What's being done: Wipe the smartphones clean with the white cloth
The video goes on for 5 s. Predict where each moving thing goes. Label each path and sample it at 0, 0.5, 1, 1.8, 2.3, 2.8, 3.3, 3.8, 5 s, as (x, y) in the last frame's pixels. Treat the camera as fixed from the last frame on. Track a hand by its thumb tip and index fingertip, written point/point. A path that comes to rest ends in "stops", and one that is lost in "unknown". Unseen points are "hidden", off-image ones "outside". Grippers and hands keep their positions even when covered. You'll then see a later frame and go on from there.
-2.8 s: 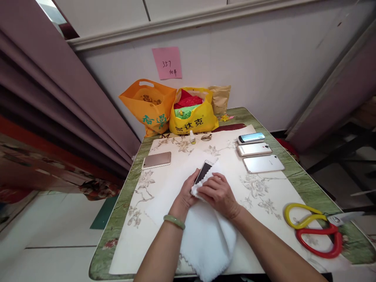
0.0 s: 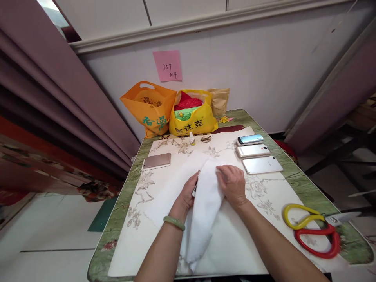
white cloth: (206, 208) (203, 207) (205, 216) (208, 231) (211, 222) (212, 234) (213, 231) (214, 231) (216, 224)
gold smartphone with white front and ring holder: (197, 183) (201, 179) (202, 172) (203, 183) (209, 188) (208, 187) (208, 189) (208, 189) (204, 189)
left hand: (202, 172)/(209, 172) (203, 171)/(208, 173) (199, 174)/(204, 173) (198, 187)/(199, 177) (213, 201)/(204, 182) (210, 202)/(205, 182) (207, 204)/(203, 181) (204, 204)/(202, 180) (201, 203)/(193, 191)
right hand: (217, 174)/(215, 170) (215, 174)/(215, 170) (205, 187)/(207, 166) (217, 208)/(206, 198) (227, 197)/(216, 189) (219, 199)/(217, 194) (224, 195)/(218, 186) (219, 196)/(220, 189) (236, 189)/(237, 186)

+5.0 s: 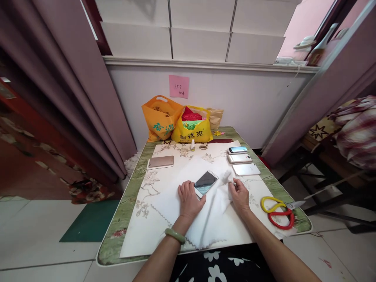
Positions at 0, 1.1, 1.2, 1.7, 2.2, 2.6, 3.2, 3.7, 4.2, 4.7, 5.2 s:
white cloth: (214, 211) (208, 186) (205, 186) (209, 201) (204, 203) (203, 201) (201, 204) (202, 206) (205, 199) stops
gold smartphone with white front and ring holder: (205, 183) (203, 172) (203, 171) (204, 173) (204, 173) (202, 173) (201, 175) (204, 171) (201, 174) stops
left hand: (202, 195)/(196, 185) (198, 182)/(195, 176) (193, 181)/(194, 176) (211, 191)/(196, 174) (204, 186)/(197, 175) (201, 185)/(196, 172) stops
right hand: (230, 182)/(230, 182) (226, 163)/(226, 161) (228, 157)/(227, 157) (221, 172)/(221, 169) (205, 173)/(203, 172) (208, 172)/(205, 170) (206, 170)/(203, 166) (206, 181)/(200, 173) (205, 177)/(203, 167) (203, 177)/(201, 166) (208, 174)/(209, 165)

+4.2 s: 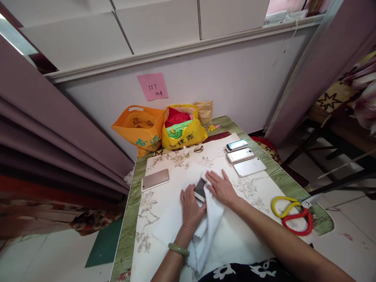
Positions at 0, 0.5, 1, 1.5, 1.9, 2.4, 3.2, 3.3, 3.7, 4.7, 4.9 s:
white cloth: (210, 219) (210, 222) (210, 218) (209, 222) (208, 234) (208, 235) (211, 229) (212, 229) (211, 222) (207, 224) (206, 219)
right hand: (207, 191)/(201, 180) (203, 192)/(199, 179) (209, 186)/(208, 174) (211, 188)/(208, 176) (205, 204)/(199, 191) (207, 207)/(195, 194) (222, 205)/(208, 195) (219, 205)/(207, 192) (210, 192)/(206, 179) (206, 192)/(199, 181) (207, 188)/(202, 176)

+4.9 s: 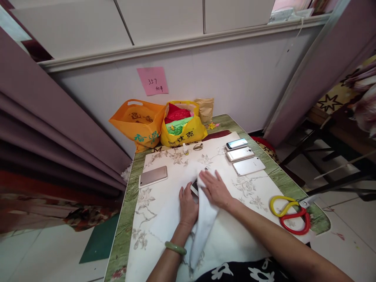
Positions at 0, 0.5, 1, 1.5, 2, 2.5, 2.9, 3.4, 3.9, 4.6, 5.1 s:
white cloth: (204, 216) (205, 214) (205, 220) (207, 210) (208, 212) (207, 225) (207, 217) (208, 219) (208, 220) (208, 215) (207, 211)
right hand: (205, 186)/(201, 173) (211, 187)/(207, 175) (215, 195)/(205, 185) (203, 221)/(202, 206) (212, 218)/(218, 221) (204, 186)/(205, 183) (214, 178)/(214, 178) (213, 179)/(210, 178) (213, 183)/(210, 173) (215, 177)/(212, 173) (213, 174)/(211, 169)

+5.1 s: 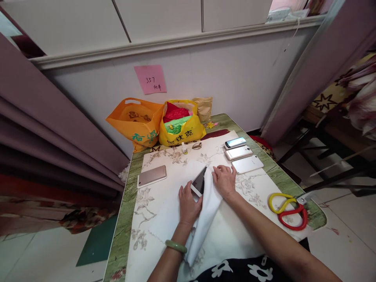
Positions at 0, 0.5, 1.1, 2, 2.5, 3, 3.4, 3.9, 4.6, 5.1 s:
white cloth: (207, 210) (205, 213) (204, 210) (211, 222) (212, 223) (211, 225) (209, 227) (209, 212) (207, 223) (207, 215)
right hand: (213, 173)/(211, 168) (209, 180)/(206, 172) (218, 181)/(212, 173) (226, 185)/(221, 185) (220, 179)/(219, 180) (208, 190)/(204, 188) (207, 188)/(204, 186) (216, 176)/(212, 173) (203, 188)/(196, 185) (223, 174)/(219, 169)

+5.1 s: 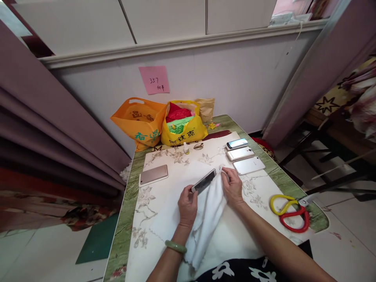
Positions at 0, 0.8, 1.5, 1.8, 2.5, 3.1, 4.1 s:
white cloth: (208, 215) (212, 218) (213, 224) (214, 225) (211, 227) (208, 230) (209, 224)
gold smartphone with white front and ring holder: (204, 183) (206, 187) (210, 190) (210, 190) (201, 186) stops
left hand: (195, 192)/(194, 187) (201, 194)/(200, 192) (213, 200)/(203, 187) (212, 202)/(204, 193) (202, 197)/(193, 183) (198, 194)/(198, 189) (203, 196)/(202, 190)
right hand: (224, 174)/(221, 169) (225, 179)/(218, 172) (227, 184)/(223, 178) (227, 184)/(222, 179) (225, 185)/(220, 181) (219, 186)/(215, 180) (217, 179)/(212, 173)

